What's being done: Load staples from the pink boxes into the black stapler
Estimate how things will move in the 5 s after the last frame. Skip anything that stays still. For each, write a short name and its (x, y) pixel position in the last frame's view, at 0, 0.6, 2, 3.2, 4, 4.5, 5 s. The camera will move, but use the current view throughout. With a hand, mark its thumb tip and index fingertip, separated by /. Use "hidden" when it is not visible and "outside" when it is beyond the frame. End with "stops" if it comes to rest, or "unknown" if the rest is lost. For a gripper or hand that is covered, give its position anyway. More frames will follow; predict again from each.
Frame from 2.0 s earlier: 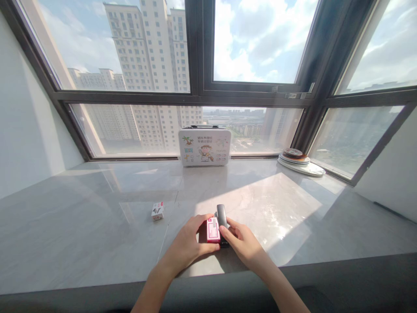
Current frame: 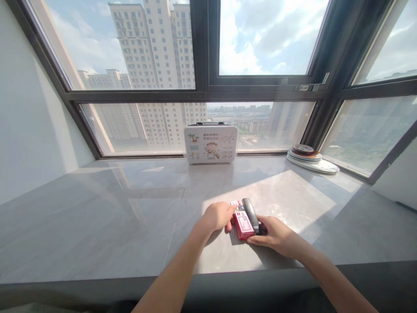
black stapler: (251, 216) (296, 211) stops
small white printed box: (235, 207) (276, 201) (271, 204) stops
pink staple box: (244, 222) (291, 216) stops
pink staple box: (245, 234) (292, 226) (288, 227) stops
pink staple box: (246, 237) (292, 230) (287, 232) stops
left hand: (238, 207)/(231, 227) (271, 199)/(266, 215) (199, 216)/(201, 203) (230, 215)/(234, 223) (231, 214)/(236, 223) (229, 211)/(235, 220) (231, 212)/(234, 223)
right hand: (249, 240)/(248, 229) (305, 233)/(298, 214) (216, 237)/(210, 221) (215, 238)/(211, 228) stops

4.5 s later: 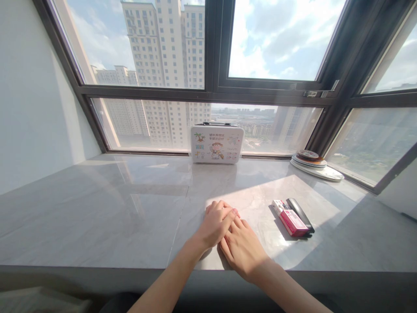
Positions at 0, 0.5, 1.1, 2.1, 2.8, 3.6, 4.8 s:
left hand: (236, 210)/(240, 219) (238, 211)/(240, 223) (237, 212)/(239, 223) (237, 212)/(240, 223) (218, 218)/(221, 212) (219, 222)/(222, 212) (219, 228)/(222, 212)
right hand: (220, 236)/(215, 222) (221, 237)/(216, 224) (221, 236)/(216, 223) (221, 237)/(216, 224) (224, 234)/(219, 220) (227, 231)/(221, 221) (206, 200)/(201, 214)

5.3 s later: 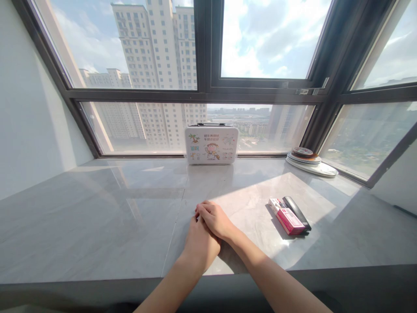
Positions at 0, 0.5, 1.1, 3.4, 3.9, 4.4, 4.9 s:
left hand: (215, 232)/(221, 217) (216, 231)/(220, 215) (211, 247)/(208, 252) (235, 199)/(241, 204) (217, 213)/(211, 223) (224, 218)/(217, 226) (225, 232)/(228, 221)
right hand: (200, 204)/(197, 219) (201, 205)/(194, 212) (208, 218)/(203, 213) (216, 196)/(210, 200) (224, 189)/(214, 189) (226, 188)/(212, 188) (230, 209)/(226, 204)

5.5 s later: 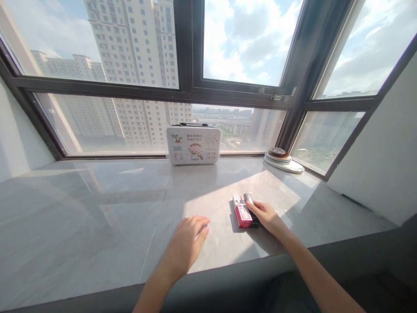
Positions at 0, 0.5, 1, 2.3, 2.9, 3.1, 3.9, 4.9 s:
black stapler: (250, 208) (210, 212) (220, 216) (226, 218) (223, 218) (211, 220) (212, 220) (215, 218)
small white printed box: (238, 201) (199, 203) (191, 205) stops
pink staple box: (244, 213) (201, 218) (166, 213) stops
pink staple box: (245, 223) (200, 229) (191, 234) (155, 233) (149, 234) stops
pink staple box: (245, 226) (200, 232) (191, 233) (191, 233) (202, 241) (202, 241) (202, 241) (196, 242)
right hand: (248, 203)/(247, 213) (207, 207)/(211, 219) (218, 208)/(218, 216) (221, 214)/(223, 214) (222, 219)/(221, 217) (213, 223)/(207, 218) (247, 208)/(245, 212) (192, 222)/(193, 226)

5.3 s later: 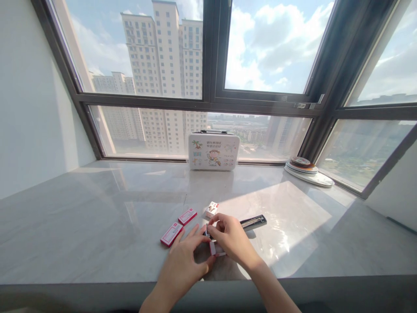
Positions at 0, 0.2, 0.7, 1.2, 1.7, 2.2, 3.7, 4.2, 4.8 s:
black stapler: (241, 225) (240, 225) (235, 228) (235, 228) (236, 228) (220, 226) (234, 228) (218, 226) (170, 220)
small white printed box: (212, 210) (212, 210) (212, 210) (212, 210) (212, 210) (212, 210) (212, 210) (211, 213) (163, 211)
pink staple box: (188, 216) (188, 216) (188, 216) (188, 216) (188, 216) (188, 216) (199, 213) (201, 211) (155, 209)
pink staple box: (217, 248) (216, 248) (216, 249) (226, 247) (228, 246) (228, 246) (199, 228) hidden hidden
left hand: (210, 257)/(213, 241) (208, 259)/(213, 243) (207, 258)/(212, 246) (218, 242)/(214, 255) (218, 243)/(219, 236) (218, 244)/(217, 244) (203, 226)/(203, 205) (210, 227)/(216, 212) (159, 221)/(167, 208)
right hand: (210, 227)/(210, 230) (211, 230)/(210, 231) (225, 251)/(223, 253) (234, 241)/(243, 256) (258, 221)/(254, 218) (216, 229)/(220, 226) (228, 219)/(231, 222) (219, 217)/(217, 224) (171, 211)/(171, 212)

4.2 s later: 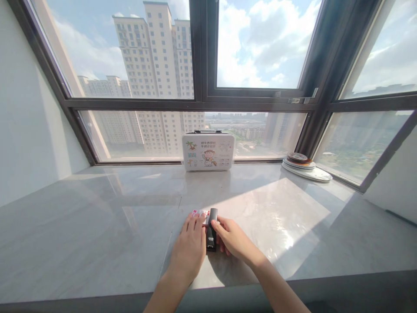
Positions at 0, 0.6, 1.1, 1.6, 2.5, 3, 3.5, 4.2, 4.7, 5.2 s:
black stapler: (212, 230) (162, 225) stops
small white printed box: (205, 216) (155, 216) stops
pink staple box: (195, 214) (148, 214) (147, 218) stops
left hand: (204, 231)/(210, 215) (152, 226)/(160, 212) (209, 233)/(213, 219) stops
right hand: (212, 220)/(211, 228) (163, 216)/(164, 217) (231, 222)/(226, 211) (230, 235)/(229, 217) stops

